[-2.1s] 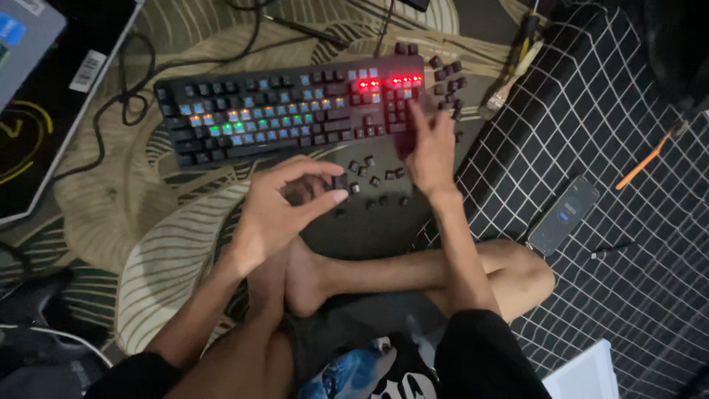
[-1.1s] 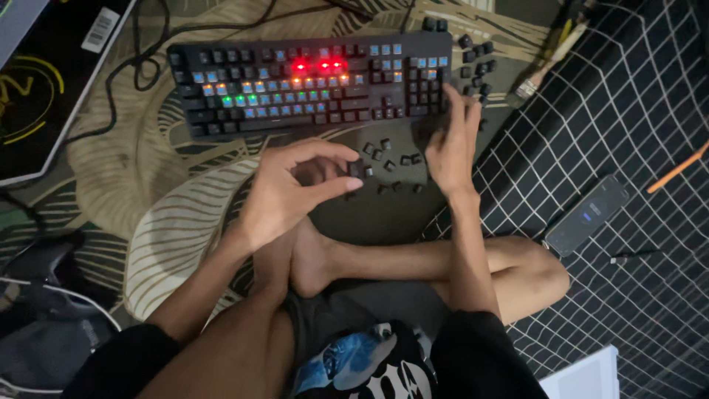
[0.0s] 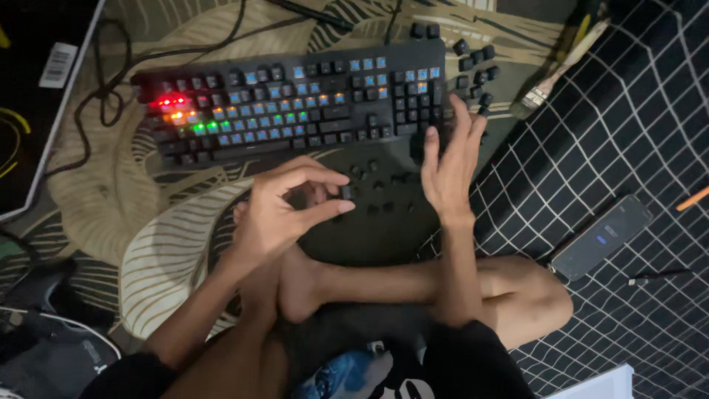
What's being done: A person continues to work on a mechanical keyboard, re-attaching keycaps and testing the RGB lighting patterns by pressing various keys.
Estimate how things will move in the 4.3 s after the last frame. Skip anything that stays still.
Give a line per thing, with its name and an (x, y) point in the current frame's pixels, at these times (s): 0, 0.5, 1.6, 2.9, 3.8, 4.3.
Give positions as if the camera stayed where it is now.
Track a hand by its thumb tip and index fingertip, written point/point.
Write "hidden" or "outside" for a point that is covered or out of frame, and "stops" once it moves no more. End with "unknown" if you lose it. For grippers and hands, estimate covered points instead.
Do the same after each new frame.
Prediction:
black keycap: (346, 192) (378, 173) (339, 198) stops
left hand: (351, 203)/(346, 178) (378, 181)/(380, 159) (339, 203)/(342, 189) (339, 206)/(341, 194) stops
right hand: (434, 129)/(452, 96) (420, 128)/(427, 101) (397, 143)/(416, 117) (388, 133)/(420, 99) (418, 122)/(462, 86) (399, 149)/(423, 118)

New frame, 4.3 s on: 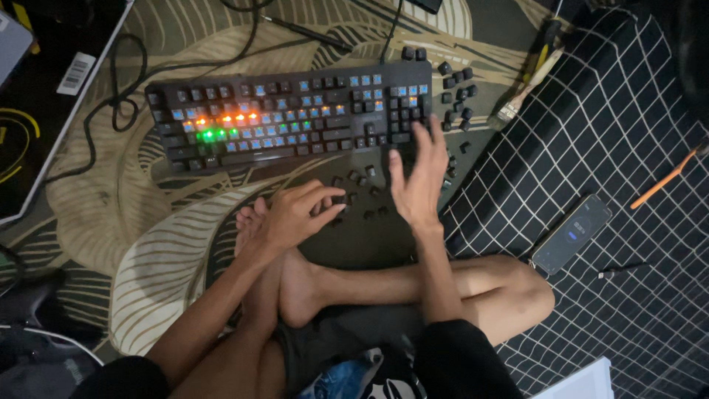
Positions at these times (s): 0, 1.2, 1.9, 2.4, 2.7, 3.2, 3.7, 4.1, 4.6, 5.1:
black keycap: (339, 199) (338, 200) (339, 200) (338, 200) (339, 199) (362, 208) (369, 194) (373, 185) (378, 175) (386, 175)
left hand: (341, 205)/(342, 194) (338, 205)/(342, 192) (341, 206)/(342, 193) (340, 207)/(343, 194) (341, 206)/(344, 192) (365, 214)/(369, 201) (391, 178)/(390, 170) (376, 182)/(372, 174) (375, 181)/(376, 168) (386, 180)/(384, 170)
right hand: (394, 150)/(415, 123) (380, 135)/(405, 108) (392, 135)/(415, 109) (381, 130)/(405, 103) (391, 125)/(418, 104) (482, 128)/(518, 106) (517, 131)/(550, 113) (519, 133)/(553, 114) (521, 131)/(545, 113) (499, 136)/(514, 117)

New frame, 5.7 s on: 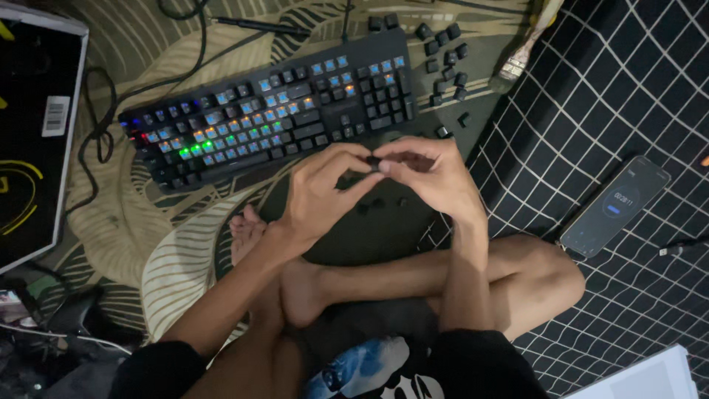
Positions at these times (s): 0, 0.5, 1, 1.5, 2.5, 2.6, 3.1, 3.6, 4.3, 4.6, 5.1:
black keycap: (373, 161) (370, 162) (369, 160) (348, 164) (388, 79) (385, 80) (383, 78) hidden hidden hidden hidden
left hand: (380, 173)/(370, 169) (362, 170)/(362, 154) (362, 175)/(362, 160) (346, 173)/(341, 153) (333, 196)/(336, 192) (332, 196)/(335, 192) (334, 199)/(336, 193) (332, 200)/(335, 194) (335, 197)/(335, 189) (334, 198)/(336, 189) (326, 193)/(327, 188)
right hand: (384, 166)/(376, 154) (373, 180)/(377, 154) (372, 172)/(380, 144) (347, 174)/(344, 158) (387, 85)/(388, 85) (388, 83)/(385, 87) (405, 83)/(382, 80) (413, 84)/(393, 84) (371, 118)/(389, 85) (369, 116)/(389, 80) (376, 114)/(387, 84)

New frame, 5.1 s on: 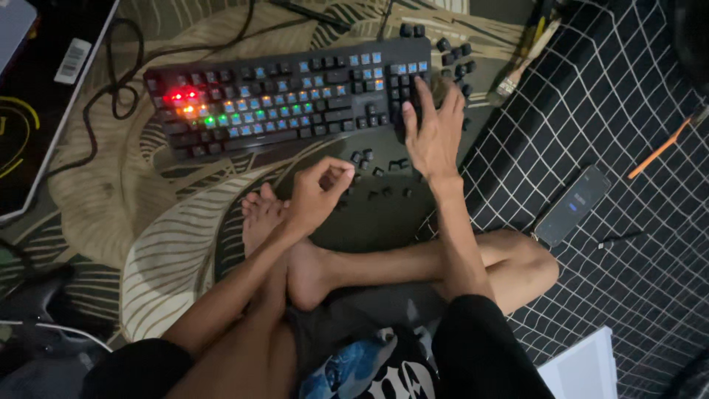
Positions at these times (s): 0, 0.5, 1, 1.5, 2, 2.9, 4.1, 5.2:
left hand: (351, 174)/(351, 169) (349, 169)/(350, 169) (332, 165)/(330, 151) (345, 203)/(349, 189) (344, 191)/(347, 183) (342, 173)/(342, 171) (342, 174)/(341, 173) outside
right hand: (407, 105)/(417, 82) (403, 111)/(413, 83) (441, 156)/(430, 152) (415, 170)/(413, 153) (486, 144)/(495, 125) (510, 140)/(507, 124) (483, 142)/(483, 128) (474, 143)/(473, 131)

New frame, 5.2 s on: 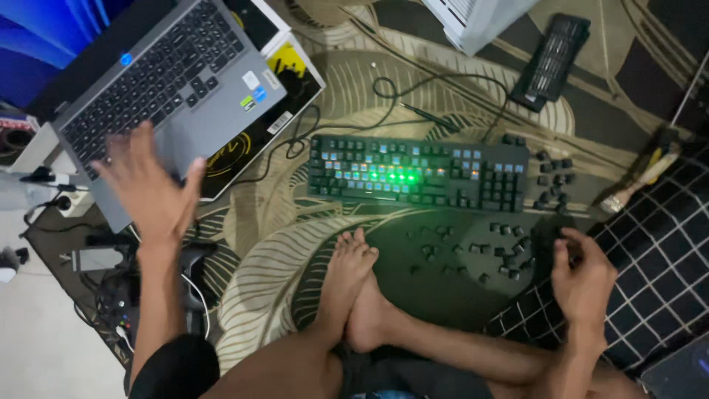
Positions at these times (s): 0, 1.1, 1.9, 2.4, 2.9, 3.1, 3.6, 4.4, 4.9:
left hand: (200, 159)/(148, 121) (206, 150)/(155, 122) (201, 149)/(154, 124) (201, 148)/(156, 125) (201, 148)/(156, 125) (200, 148)/(155, 125) (200, 149)/(156, 126) (261, 194)/(230, 154) (393, 310)/(409, 264)
right hand: (563, 242)/(564, 231) (554, 240)/(556, 226) (550, 239)/(552, 225) stops

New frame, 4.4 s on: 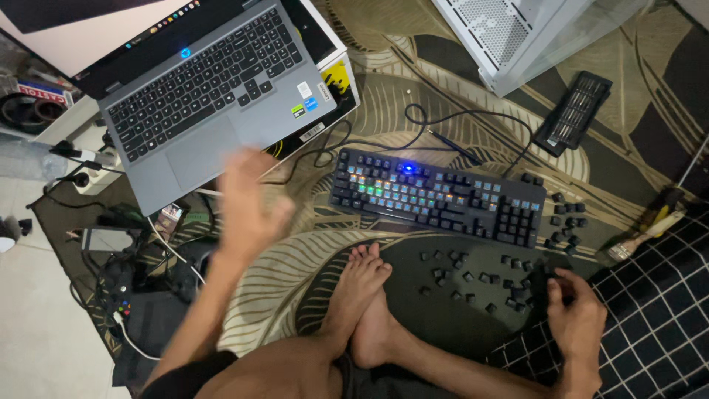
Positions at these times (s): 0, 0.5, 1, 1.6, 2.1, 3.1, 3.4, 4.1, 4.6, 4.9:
left hand: (296, 200)/(270, 157) (404, 330)/(423, 287) (403, 307)/(411, 280) (398, 302)/(413, 280) (400, 301)/(413, 282) (401, 302)/(410, 284) (403, 300)/(411, 284) (407, 305)/(413, 286) (428, 248)/(431, 232) (424, 245)/(425, 237)
right hand: (554, 283)/(556, 271) (555, 283)/(558, 269) (562, 281)/(566, 272) (572, 285)/(574, 273) (570, 283)/(574, 271) (561, 285)/(564, 274) (559, 284)/(562, 274) (562, 286)/(567, 277) (560, 280)/(562, 270) (549, 278)/(551, 267)

